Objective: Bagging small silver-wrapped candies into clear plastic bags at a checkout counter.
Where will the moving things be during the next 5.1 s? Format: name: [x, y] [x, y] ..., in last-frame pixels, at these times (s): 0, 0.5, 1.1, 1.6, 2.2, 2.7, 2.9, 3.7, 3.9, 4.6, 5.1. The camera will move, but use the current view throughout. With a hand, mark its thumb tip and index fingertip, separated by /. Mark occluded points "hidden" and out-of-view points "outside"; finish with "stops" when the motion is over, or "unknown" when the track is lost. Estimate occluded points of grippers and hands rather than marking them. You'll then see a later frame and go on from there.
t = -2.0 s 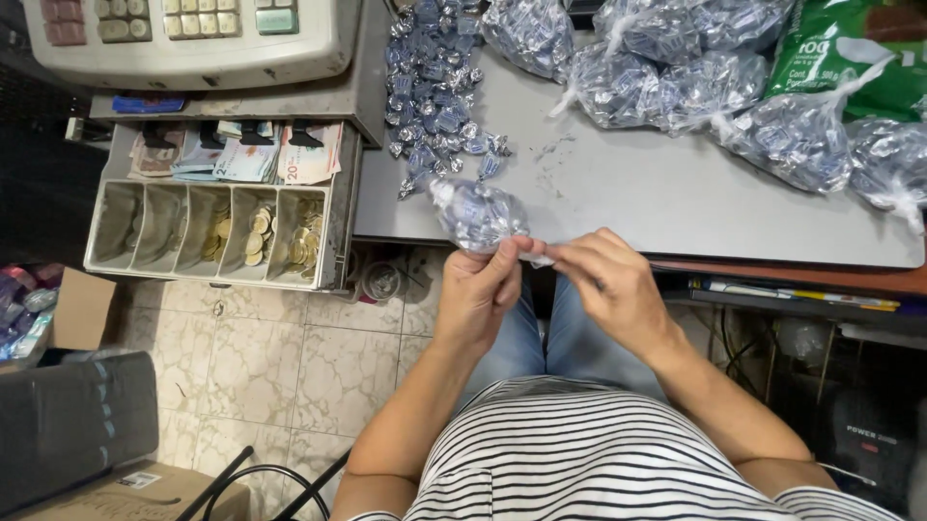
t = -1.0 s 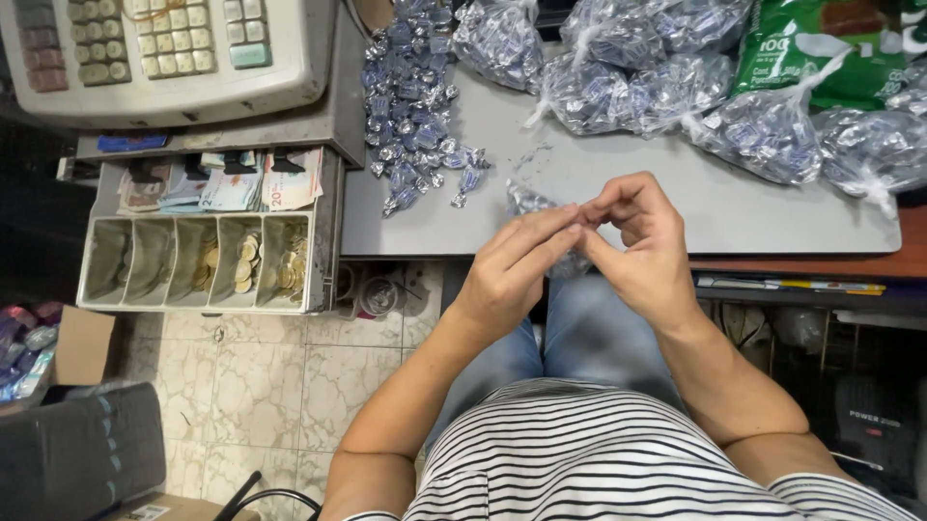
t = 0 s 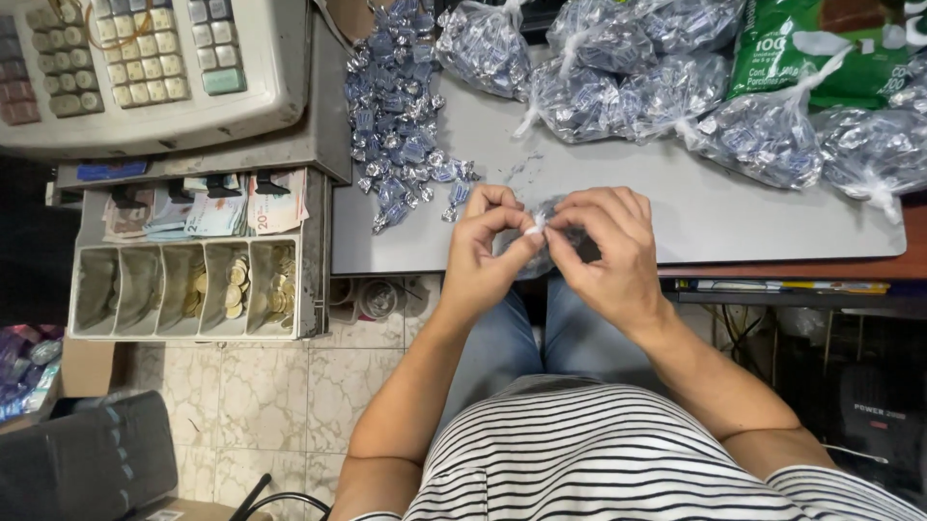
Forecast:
knotted clear bag of silver candies: [547, 243] [550, 236] [543, 233] [534, 247] [570, 269] [609, 199] [671, 42] hidden hidden outside outside
left hand: [538, 236]/[530, 237] [548, 237]/[550, 226] [543, 225]/[540, 221] [556, 231]/[535, 179] [573, 241]/[551, 214] [561, 215]/[530, 189] [579, 200]/[571, 160] outside outside outside outside
right hand: [547, 227]/[556, 228] [551, 225]/[550, 218] [554, 218]/[544, 216] [548, 217]/[546, 218] [600, 177]/[591, 181] [571, 218]/[584, 168] [653, 105]/[679, 10] outside outside outside outside

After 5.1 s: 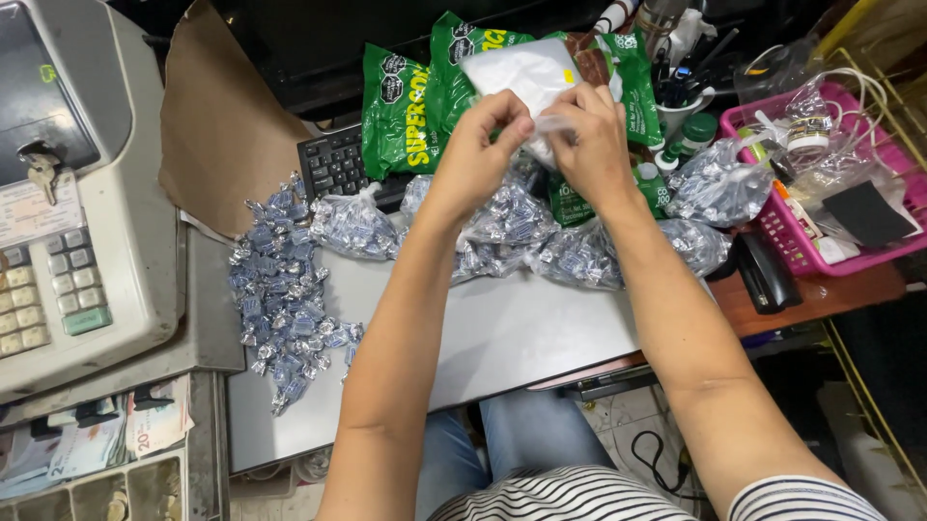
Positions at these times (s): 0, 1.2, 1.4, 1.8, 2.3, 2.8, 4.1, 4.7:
knotted clear bag of silver candies: [355, 227] [355, 227] [355, 227] [355, 227] [355, 227] [355, 227] [354, 184] [366, 225]
open clear plastic bag: [542, 136] [532, 135] [529, 131] [531, 118] [529, 139] [528, 187] [381, 467] [350, 498]
left hand: [532, 123]/[524, 135] [473, 125]/[475, 112] [454, 126]/[454, 90] [468, 115]/[449, 92] [468, 122]/[433, 79] [508, 143]/[493, 152] [336, 490]/[366, 457] [320, 501]/[340, 479]
right hand: [538, 128]/[540, 122] [605, 83]/[607, 74] [608, 79]/[610, 72] [604, 83]/[621, 64] [569, 121]/[593, 71] [533, 153]/[556, 110] [396, 203]/[375, 189] [298, 231]/[259, 202]

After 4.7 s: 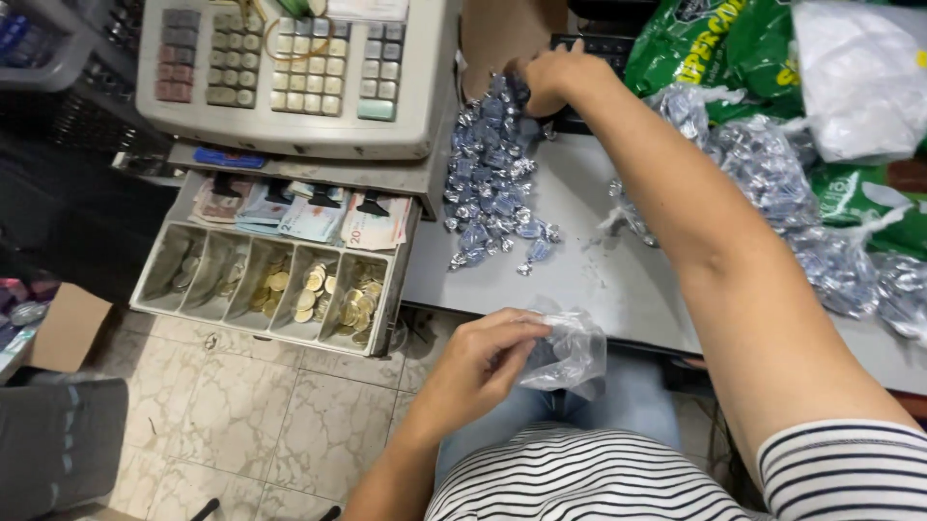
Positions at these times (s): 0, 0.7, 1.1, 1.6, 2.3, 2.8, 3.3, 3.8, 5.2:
open clear plastic bag: [562, 352] [560, 310] [545, 252] [546, 249] [532, 302] [537, 272] [535, 274] [543, 269] [505, 305]
small bunch of silver-wrapped candies: hidden [541, 117] [533, 191] [530, 233] [525, 305] hidden hidden hidden hidden
left hand: [532, 342]/[557, 333] [520, 302]/[547, 290] [531, 257]/[530, 224] [537, 253]/[518, 201] [525, 326]/[497, 244] [529, 281]/[508, 220] [529, 293]/[505, 221] [535, 287]/[515, 222] [498, 334]/[467, 254]
right hand: [537, 112]/[508, 70] [537, 132]/[516, 113] [523, 212]/[506, 209] [542, 231]/[515, 211] [543, 184]/[533, 163] [561, 142]/[549, 146] [541, 145]/[522, 120] [542, 161]/[528, 148] [540, 264]/[556, 221]

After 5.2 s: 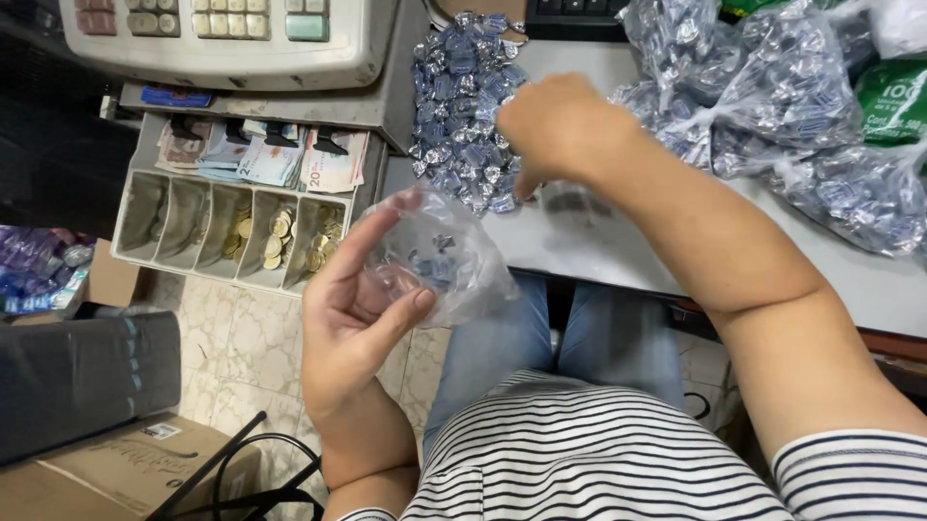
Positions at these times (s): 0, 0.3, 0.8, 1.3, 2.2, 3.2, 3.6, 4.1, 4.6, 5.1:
open clear plastic bag: [442, 260] [436, 259] [470, 215] [489, 206] [466, 211] [489, 202] [488, 198] [484, 195] [493, 207] [483, 187]
small bunch of silver-wrapped candies: hidden hidden [507, 95] [479, 152] hidden hidden hidden hidden hidden hidden
small bunch of silver-wrapped candies: hidden hidden hidden hidden hidden [526, 61] [504, 111] [507, 110] [477, 130] hidden
left hand: [432, 293]/[398, 203] [426, 289]/[389, 203] [462, 236]/[432, 158] [491, 220]/[460, 144] [467, 239]/[420, 148] [487, 218]/[444, 136] [488, 213]/[450, 131] [489, 213]/[449, 132] [494, 212]/[449, 132] [479, 216]/[431, 132]
right hand: [516, 205]/[537, 153] [508, 166]/[513, 170] [505, 133]/[495, 106] [488, 216]/[467, 170] [495, 151]/[502, 80] [532, 68]/[505, 72] [501, 147]/[514, 150] [503, 146]/[514, 137] [468, 170]/[497, 168] [472, 149]/[460, 116]

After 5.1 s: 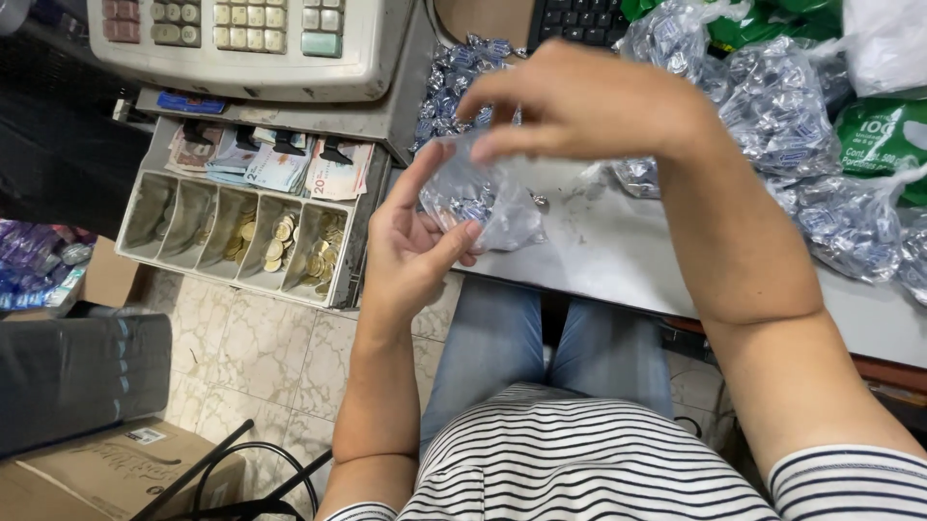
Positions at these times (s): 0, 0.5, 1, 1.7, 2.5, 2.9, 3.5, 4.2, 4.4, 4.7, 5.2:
open clear plastic bag: [482, 198] [471, 215] [483, 216] [463, 222] [458, 224] [447, 222] [473, 221] [486, 237] [462, 223] [427, 229] [463, 215]
small bunch of silver-wrapped candies: hidden [515, 112] [499, 133] hidden hidden hidden hidden hidden hidden hidden hidden
small bunch of silver-wrapped candies: hidden hidden hidden hidden hidden [500, 120] [516, 145] [453, 217] hidden hidden hidden
left hand: [477, 226]/[435, 145] [469, 243]/[424, 156] [483, 239]/[443, 157] [462, 250]/[418, 165] [455, 251]/[410, 168] [443, 253]/[394, 166] [469, 243]/[425, 157] [475, 236]/[432, 152] [452, 242]/[402, 154] [425, 261]/[366, 170] [452, 236]/[404, 155]
right hand: [473, 162]/[463, 132] [536, 141]/[531, 124] [488, 154]/[486, 129] [530, 118]/[523, 102] [508, 119]/[495, 82] [517, 128]/[507, 123] [508, 167]/[510, 141] [460, 223]/[445, 209] [445, 187]/[438, 175] [474, 176]/[461, 122] [497, 123]/[486, 113]

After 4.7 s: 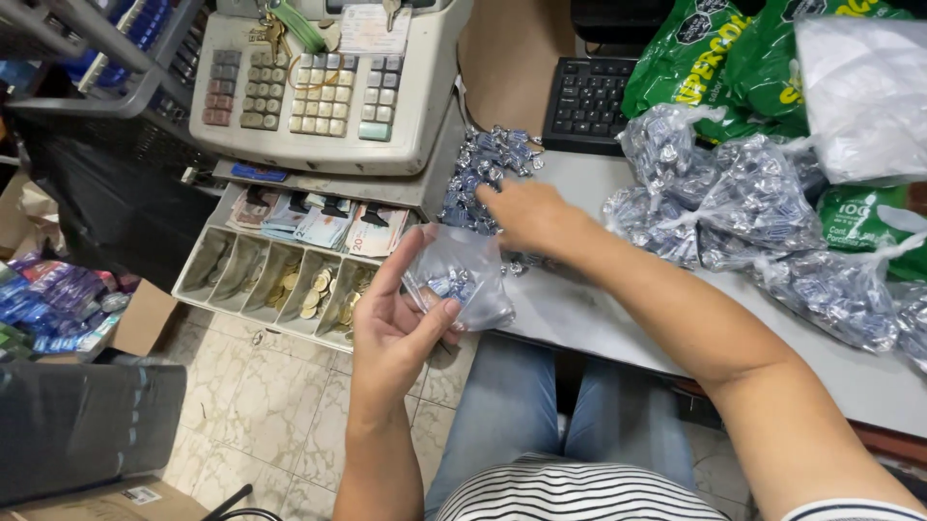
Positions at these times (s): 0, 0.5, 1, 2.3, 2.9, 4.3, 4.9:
open clear plastic bag: [459, 279] [489, 270] [475, 271] [451, 280] [431, 291] [460, 298] [498, 296]
left hand: [456, 306]/[411, 229] [479, 288]/[441, 219] [471, 290]/[428, 221] [455, 301]/[415, 229] [431, 321]/[386, 247] [450, 319]/[406, 239] [492, 292]/[462, 219]
right hand: [496, 241]/[486, 196] [518, 198]/[509, 189] [529, 200]/[514, 192] [592, 250]/[569, 251] [485, 243]/[485, 201] [530, 261]/[518, 251] [502, 286]/[489, 282]

